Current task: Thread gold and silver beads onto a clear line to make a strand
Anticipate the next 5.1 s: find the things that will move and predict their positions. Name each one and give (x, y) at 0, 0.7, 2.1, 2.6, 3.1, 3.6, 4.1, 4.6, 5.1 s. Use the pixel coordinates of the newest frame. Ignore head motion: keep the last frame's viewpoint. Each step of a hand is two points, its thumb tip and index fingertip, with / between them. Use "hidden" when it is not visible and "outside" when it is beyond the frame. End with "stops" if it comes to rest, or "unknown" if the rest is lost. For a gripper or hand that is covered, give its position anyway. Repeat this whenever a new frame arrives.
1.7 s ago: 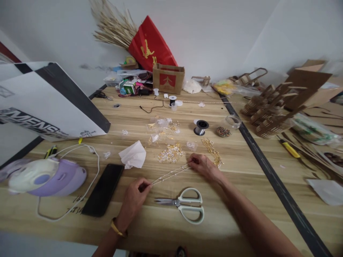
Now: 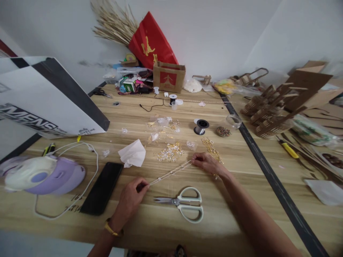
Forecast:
beaded strand on clear line: (170, 173) (169, 173) (176, 168) (176, 171) (172, 170) (173, 170) (174, 168) (176, 167) (173, 169)
left hand: (149, 185)/(148, 188) (146, 185)/(146, 188) (186, 164)/(189, 165) (186, 171)/(189, 174) (175, 148)/(171, 158) (170, 144)/(163, 155) (173, 151)/(165, 158) (176, 159)/(173, 164) (175, 156)/(171, 162)
right hand: (193, 162)/(195, 165) (192, 160)/(196, 165) (192, 159)/(194, 164) (194, 157)/(196, 163) (202, 151)/(201, 154) (193, 148)/(192, 145) (204, 139)/(205, 144) (209, 137)/(207, 137) (198, 141)/(197, 143)

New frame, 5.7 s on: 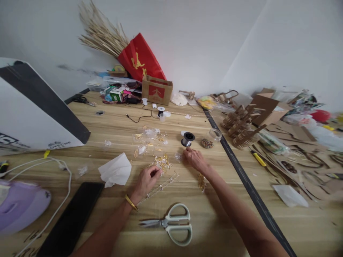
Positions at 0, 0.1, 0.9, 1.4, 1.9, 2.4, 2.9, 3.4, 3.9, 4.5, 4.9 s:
left hand: (162, 170)/(158, 178) (161, 170)/(158, 177) (162, 169)/(158, 176) (173, 172)/(173, 172) (174, 176)/(175, 176) (172, 184)/(173, 186) (170, 181)/(169, 183) (172, 187)/(171, 178) (170, 182)/(168, 179) (170, 185)/(168, 177) (168, 181)/(167, 185)
right hand: (188, 155)/(186, 157) (188, 154)/(185, 156) (190, 156)/(190, 157) (185, 166)/(184, 167) (180, 175)/(179, 176) (175, 182)/(174, 184) (173, 183)/(173, 184) (175, 183)/(170, 184) (176, 180)/(169, 180) (175, 178)/(167, 174) (175, 180)/(170, 178)

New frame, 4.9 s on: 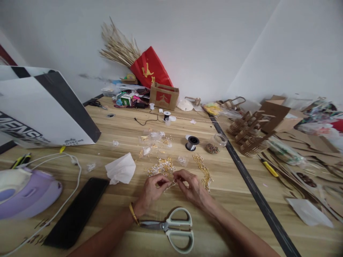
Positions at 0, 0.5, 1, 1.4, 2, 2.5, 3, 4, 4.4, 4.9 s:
beaded strand on clear line: (164, 190) (165, 189) (165, 189) (165, 192) (164, 190) (167, 186) (167, 187) (161, 191) (157, 195) (153, 198)
left hand: (170, 182)/(169, 186) (165, 178)/(166, 181) (166, 180)/(167, 182) (171, 191)/(174, 195) (171, 186)/(173, 189) (173, 182)/(173, 185) (161, 195)/(161, 200) (145, 206)/(148, 209) (137, 210)/(141, 213) (128, 215)/(128, 221)
right hand: (177, 180)/(172, 178) (188, 178)/(187, 184) (191, 185)/(190, 185) (176, 195)/(170, 190) (177, 188)/(174, 190) (180, 180)/(179, 184) (185, 175)/(185, 178) (185, 179)/(183, 181) stops

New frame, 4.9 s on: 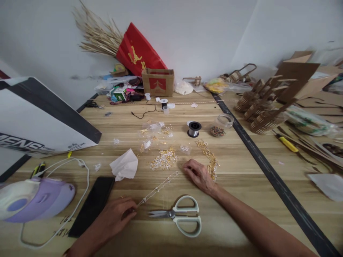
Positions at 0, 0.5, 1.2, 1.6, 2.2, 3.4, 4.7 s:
beaded strand on clear line: (158, 189) (167, 180) (165, 183) (155, 190) stops
left hand: (134, 209)/(135, 214) (166, 181)/(166, 185) (163, 181)/(160, 186) (154, 166)/(156, 169) (158, 162)/(159, 164) (159, 165)/(169, 162) (156, 161)/(162, 159)
right hand: (186, 169)/(184, 171) (188, 166)/(185, 166) (186, 165)/(187, 168) (179, 165)/(180, 169) stops

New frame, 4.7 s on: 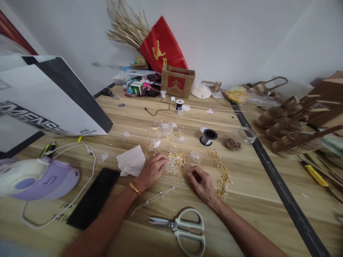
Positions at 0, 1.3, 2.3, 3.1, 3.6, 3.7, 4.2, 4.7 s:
left hand: (165, 163)/(171, 163) (164, 163)/(166, 165) (165, 165)/(165, 168) (169, 166)/(168, 169) (168, 166)/(168, 169) (168, 166)/(168, 169) (172, 169)/(177, 167) (173, 171)/(178, 168)

